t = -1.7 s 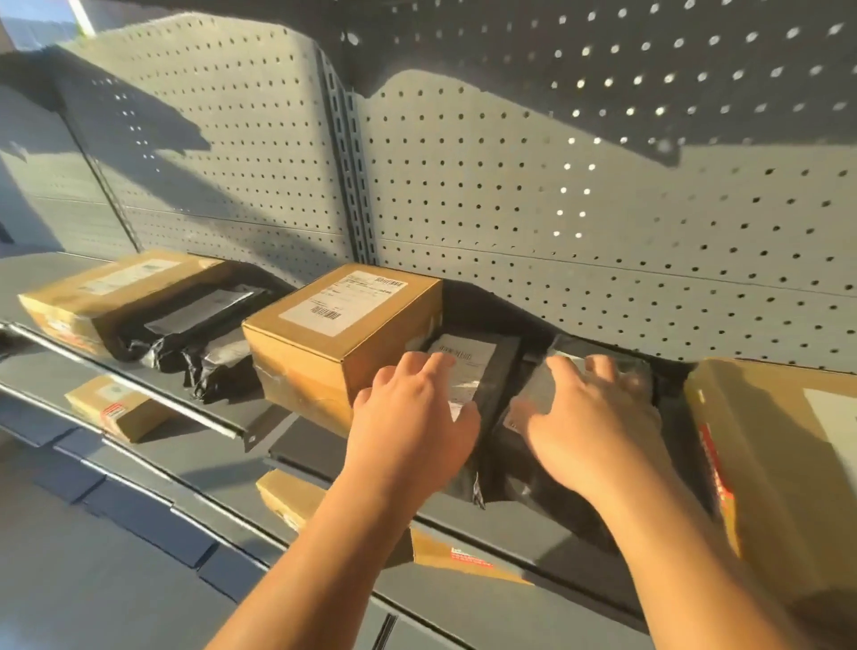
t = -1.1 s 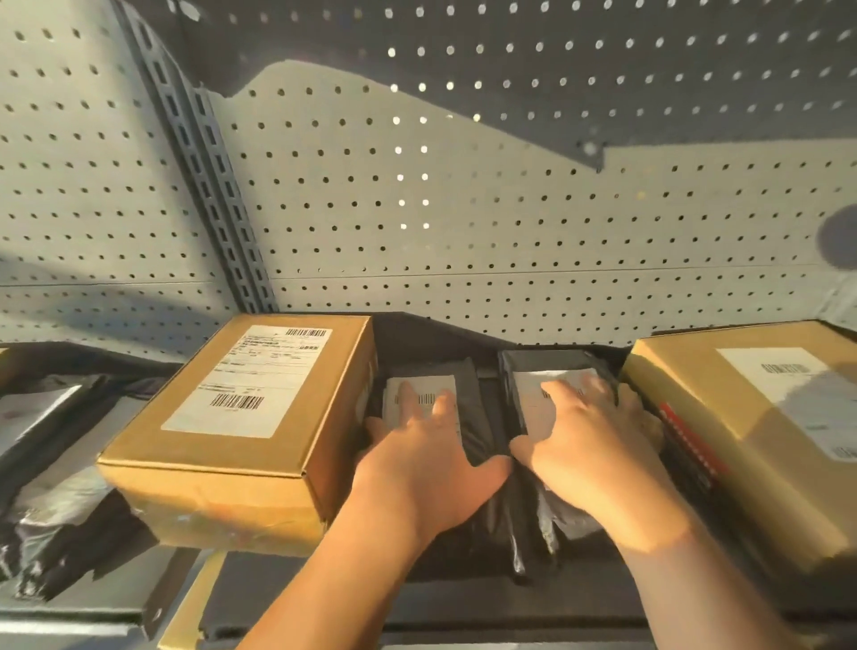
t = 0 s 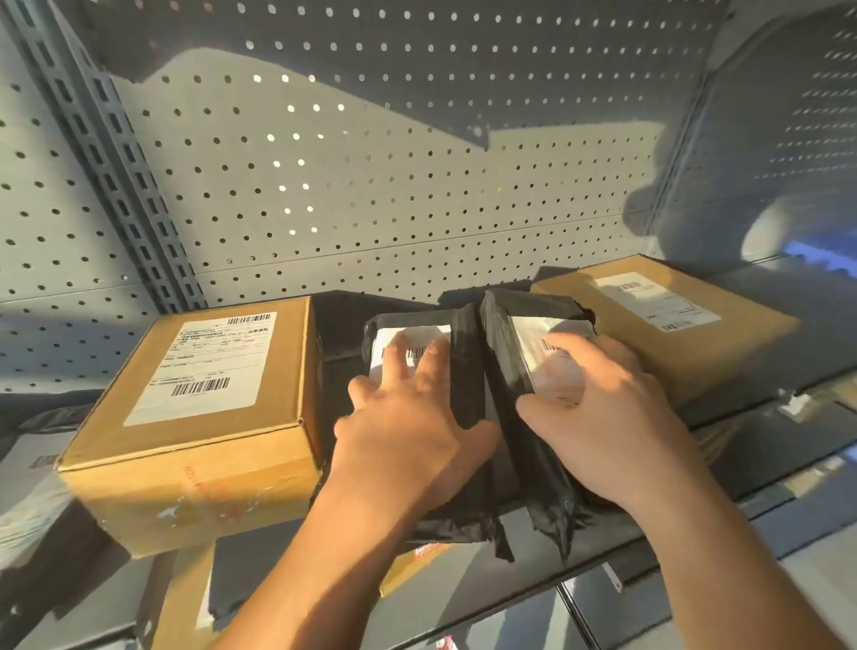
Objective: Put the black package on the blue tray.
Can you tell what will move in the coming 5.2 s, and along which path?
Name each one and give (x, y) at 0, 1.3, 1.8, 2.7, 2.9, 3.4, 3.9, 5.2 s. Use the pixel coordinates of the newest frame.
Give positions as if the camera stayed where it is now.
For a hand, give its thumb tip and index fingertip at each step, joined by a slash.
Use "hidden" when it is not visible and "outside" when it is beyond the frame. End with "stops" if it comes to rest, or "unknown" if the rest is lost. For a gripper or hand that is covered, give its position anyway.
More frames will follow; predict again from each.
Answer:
black plastic package with white label: (423, 422) outside outside outside outside outside outside outside
thick black plastic package with white label: (556, 402) outside outside outside outside outside outside outside
left hand: (494, 418)/(447, 327) outside outside outside outside outside outside outside
right hand: (528, 395)/(548, 330) outside outside outside outside outside outside outside

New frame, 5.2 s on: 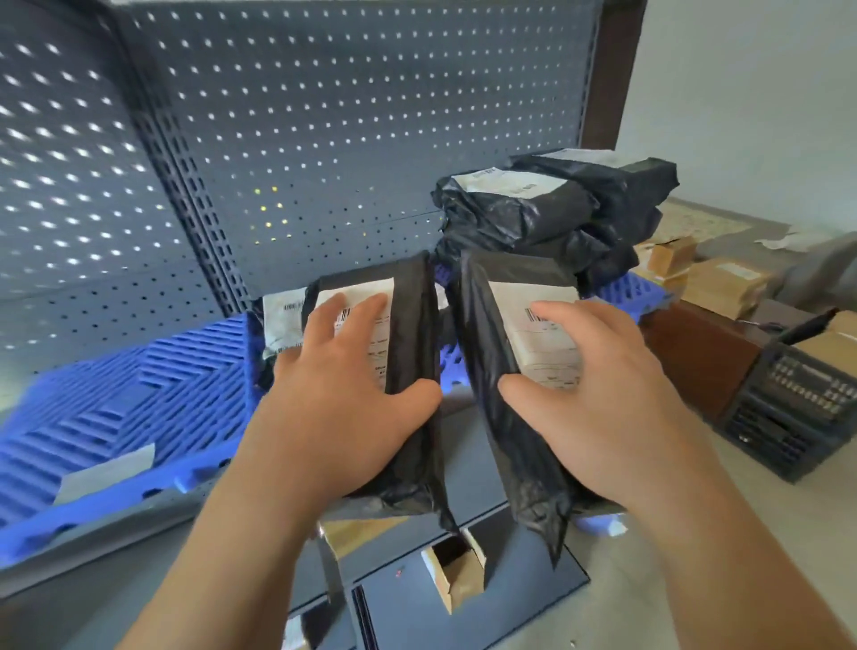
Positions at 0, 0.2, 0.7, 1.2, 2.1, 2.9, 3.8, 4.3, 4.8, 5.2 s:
black plastic package with white label: (375, 382) (322, 348) (280, 308) (300, 301) (313, 309) (313, 309) (313, 309) hidden hidden hidden
thick black plastic package with white label: (536, 378) (469, 327) (400, 267) (405, 268) (418, 273) (418, 273) hidden hidden hidden hidden
left hand: (436, 383)/(386, 284) (365, 337)/(320, 254) (310, 285)/(273, 229) (338, 264)/(297, 223) (338, 249)/(309, 217) (347, 256)/(312, 230) outside unknown
right hand: (509, 379)/(530, 304) (446, 326)/(462, 259) (374, 259)/(388, 214) (369, 256)/(384, 223) (371, 227)/(373, 203) (378, 254)/(369, 227) outside unknown

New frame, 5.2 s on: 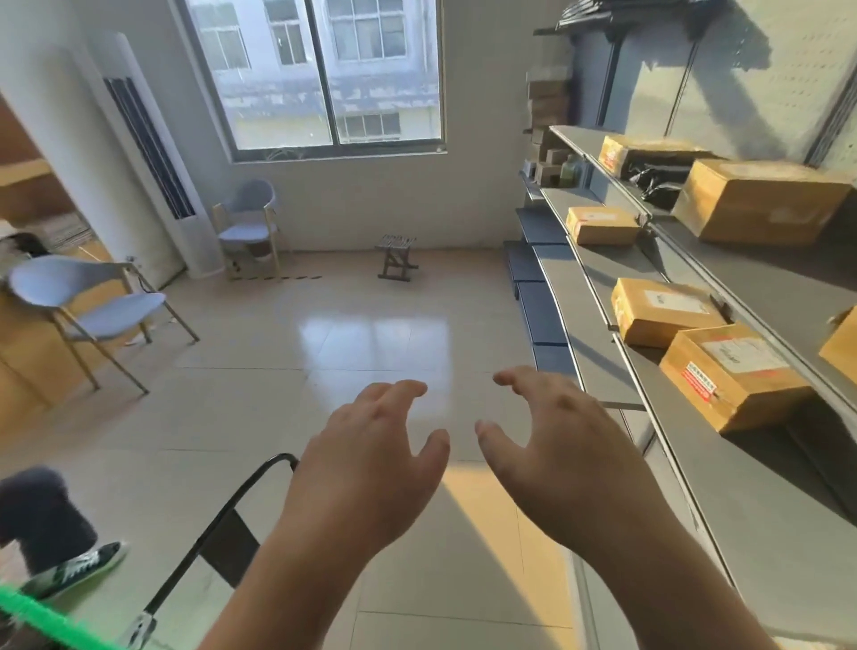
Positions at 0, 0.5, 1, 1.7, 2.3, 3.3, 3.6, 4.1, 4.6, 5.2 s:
flat black mailer bag with white label: (659, 177) (659, 177) (659, 177) (659, 177) (659, 177) (659, 177) (659, 177) (666, 174) (664, 176) (626, 169)
black mailer bag with white label: (667, 194) (667, 194) (667, 194) (667, 194) (667, 194) (667, 194) (667, 194) (675, 190) (666, 191) (614, 185)
left hand: (443, 418)/(427, 367) (381, 263)/(376, 244) (420, 207)/(417, 198) (491, 158)/(491, 152) (548, 144)/(555, 138) (663, 160)/(678, 157) (668, 169)/(685, 167) (669, 176)/(688, 170) (663, 180)/(686, 169) (624, 173)/(651, 161)
right hand: (480, 417)/(490, 365) (401, 263)/(414, 240) (443, 208)/(453, 197) (505, 163)/(515, 154) (563, 147)/(577, 142) (671, 162)/(703, 158) (671, 172)/(704, 174) (664, 179)/(695, 178) (656, 179)/(690, 176) (617, 168)/(643, 170)

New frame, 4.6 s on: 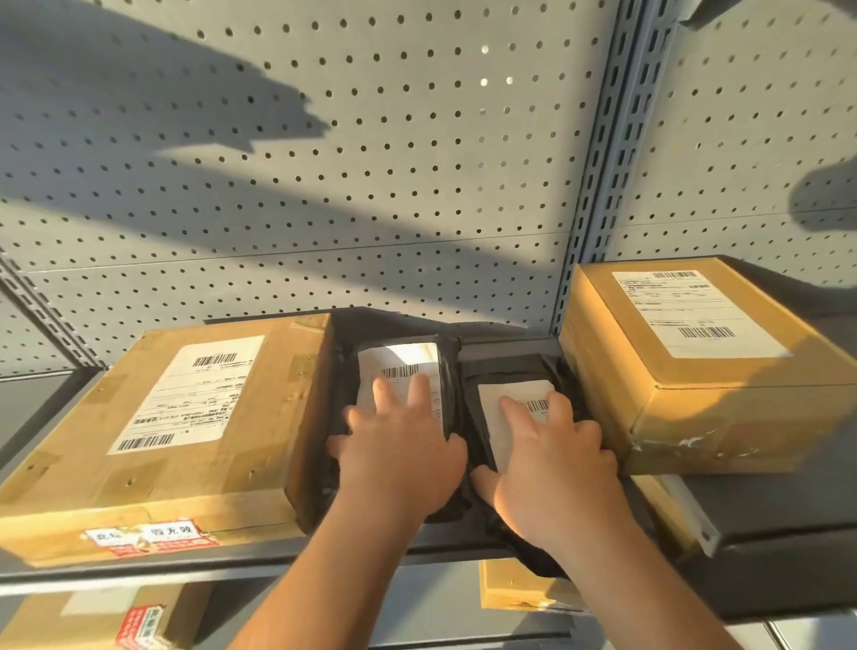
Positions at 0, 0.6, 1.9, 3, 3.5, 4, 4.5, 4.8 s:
flat black mailer bag with white label: (404, 422) (381, 513) outside hidden hidden hidden hidden hidden
black mailer bag with white label: (529, 449) (536, 603) hidden hidden hidden hidden hidden hidden
left hand: (454, 436)/(423, 376) (437, 545)/(412, 442) unknown
right hand: (471, 453)/(505, 386) (452, 577)/(522, 492) unknown

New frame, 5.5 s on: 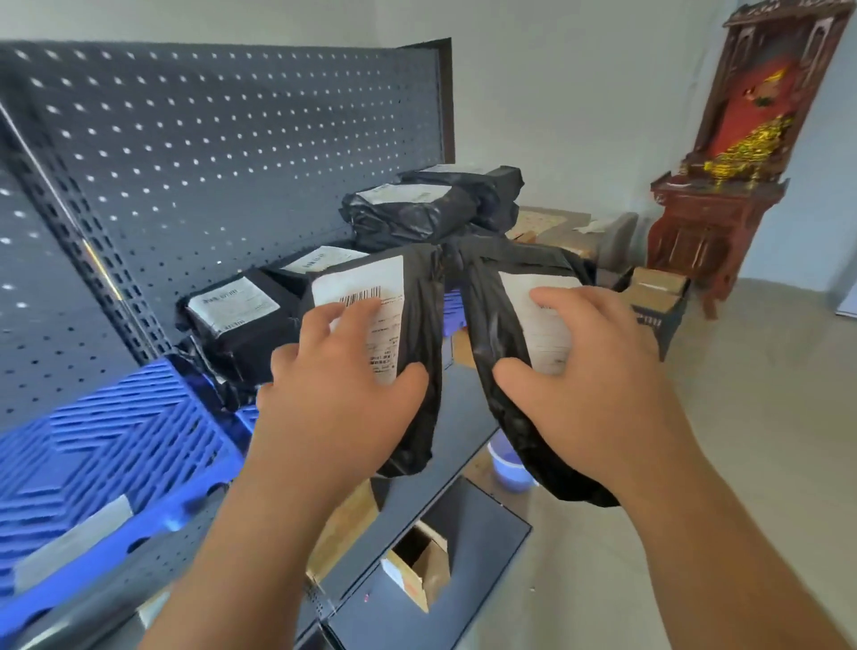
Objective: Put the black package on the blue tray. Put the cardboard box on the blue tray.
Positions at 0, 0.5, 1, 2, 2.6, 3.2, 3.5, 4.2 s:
flat black mailer bag with white label: (372, 359) (239, 281) (224, 284) (259, 292) (252, 288) stops
black mailer bag with white label: (538, 362) (398, 255) (341, 241) (347, 255) stops
left hand: (417, 361)/(379, 289) (271, 275)/(230, 225) (260, 259)/(214, 228) (292, 236)/(243, 224) (315, 240)/(263, 226) (329, 262)/(272, 238) (252, 347)/(190, 311) outside
right hand: (503, 361)/(530, 289) (357, 256)/(376, 202) (313, 226)/(318, 189) (310, 238)/(311, 212) (328, 238)/(324, 218) (333, 263)/(332, 237) (282, 337)/(288, 295) outside/(201, 594)

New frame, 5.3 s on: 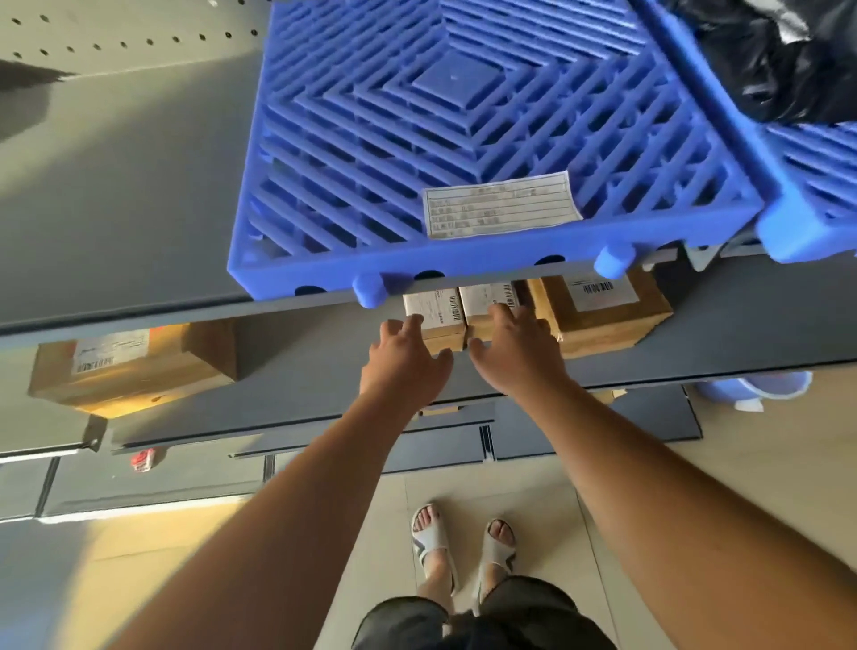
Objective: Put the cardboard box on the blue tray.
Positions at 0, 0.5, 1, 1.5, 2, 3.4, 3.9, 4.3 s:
small cardboard box with white label: (435, 319) (435, 319) (430, 306) (423, 351) (423, 378) (429, 382) outside outside
small cardboard box with white label: (491, 308) (491, 308) (483, 296) (487, 345) (524, 366) outside outside outside
left hand: (445, 349)/(418, 316) (474, 333)/(436, 292) (464, 339)/(443, 294) (455, 390)/(436, 336) (465, 423)/(435, 355) unknown
right hand: (470, 337)/(493, 314) (469, 313)/(490, 283) (462, 308)/(481, 275) (459, 371)/(485, 326) (500, 402)/(528, 344) outside outside outside

